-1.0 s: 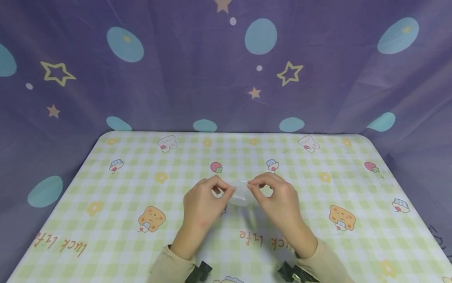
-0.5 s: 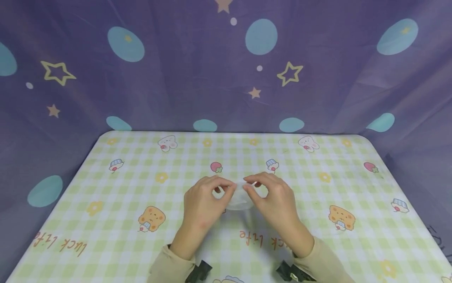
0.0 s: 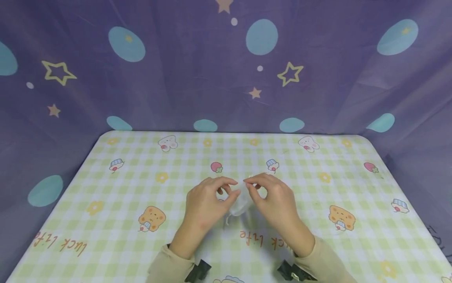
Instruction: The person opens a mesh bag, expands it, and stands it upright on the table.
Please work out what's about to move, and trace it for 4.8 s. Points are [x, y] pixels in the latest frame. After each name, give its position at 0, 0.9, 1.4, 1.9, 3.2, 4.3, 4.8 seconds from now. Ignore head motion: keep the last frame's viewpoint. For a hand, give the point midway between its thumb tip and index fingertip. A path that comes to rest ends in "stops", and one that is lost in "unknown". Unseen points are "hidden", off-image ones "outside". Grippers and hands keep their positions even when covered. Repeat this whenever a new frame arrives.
small translucent white container: [240, 200] [243, 198] [239, 194] [243, 200] [237, 193] [244, 189] [248, 193]
left hand: [232, 189] [233, 187] [226, 183] [232, 188] [220, 180] [216, 183] [211, 182]
right hand: [241, 184] [243, 189] [244, 188] [242, 189] [250, 191] [257, 181] [256, 184]

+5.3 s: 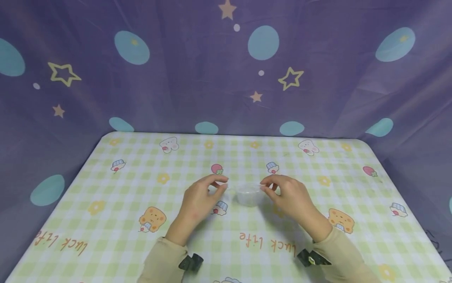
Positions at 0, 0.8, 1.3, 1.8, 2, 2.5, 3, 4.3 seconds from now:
left hand: [222, 183] [239, 178] [243, 182] [243, 188] [242, 189] [241, 189] [242, 187] [232, 180]
right hand: [256, 187] [252, 177] [247, 181] [249, 189] [249, 190] [249, 188] [248, 185] [253, 181]

